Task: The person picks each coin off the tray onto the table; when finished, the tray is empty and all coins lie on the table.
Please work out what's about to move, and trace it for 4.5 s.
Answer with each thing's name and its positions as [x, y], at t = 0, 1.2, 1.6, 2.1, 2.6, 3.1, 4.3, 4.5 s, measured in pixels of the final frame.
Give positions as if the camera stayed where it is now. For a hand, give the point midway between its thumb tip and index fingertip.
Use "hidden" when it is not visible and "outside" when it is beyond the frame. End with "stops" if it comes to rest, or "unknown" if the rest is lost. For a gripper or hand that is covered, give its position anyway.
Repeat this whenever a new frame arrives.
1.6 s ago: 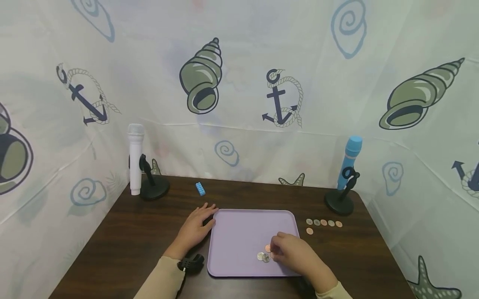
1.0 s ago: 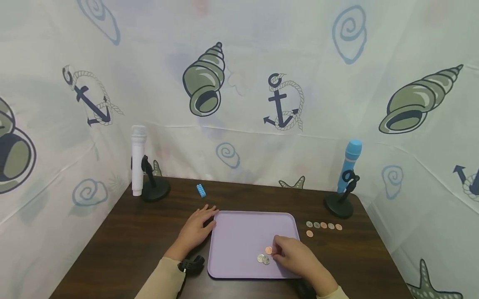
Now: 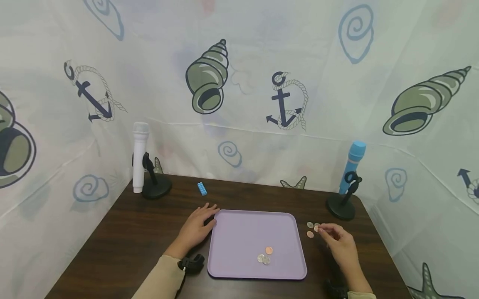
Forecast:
right hand: [311, 228] [314, 233] [314, 234] [315, 233] [322, 227] [279, 248] [266, 250] [264, 250]

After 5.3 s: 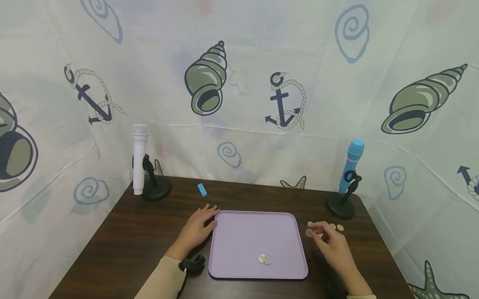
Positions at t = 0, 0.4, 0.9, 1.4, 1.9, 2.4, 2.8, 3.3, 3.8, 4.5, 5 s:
copper coin: [313, 234] [330, 230] [331, 233] [331, 235] stops
silver coin: [267, 261] [267, 261] [267, 261] [267, 261] [267, 261] [267, 261] [267, 261] [267, 261] [267, 260] [275, 249] [281, 242]
right hand: [304, 231] [325, 229] [326, 232] [325, 233] [324, 235] [324, 234] [326, 229] [272, 256] [260, 260] [260, 258] [276, 243]

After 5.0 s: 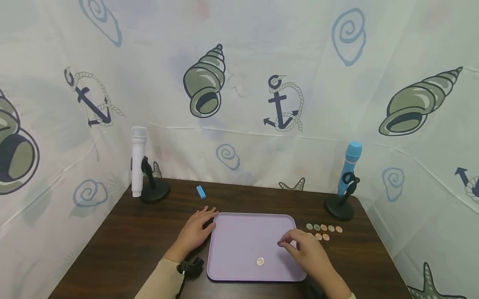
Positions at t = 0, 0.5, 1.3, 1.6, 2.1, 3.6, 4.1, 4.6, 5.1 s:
silver coin: [280, 243] [314, 229] [335, 234] stops
right hand: [275, 245] [309, 227] [330, 232] [330, 234] [328, 237] [284, 253] [254, 259] stops

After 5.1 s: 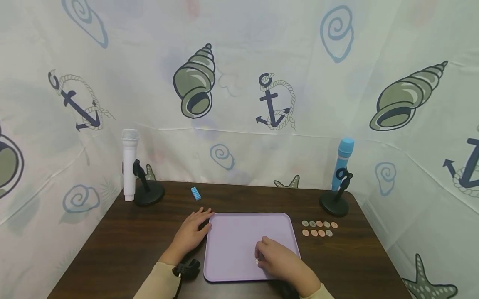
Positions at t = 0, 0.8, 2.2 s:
right hand: [252, 262] [268, 242] [332, 235]

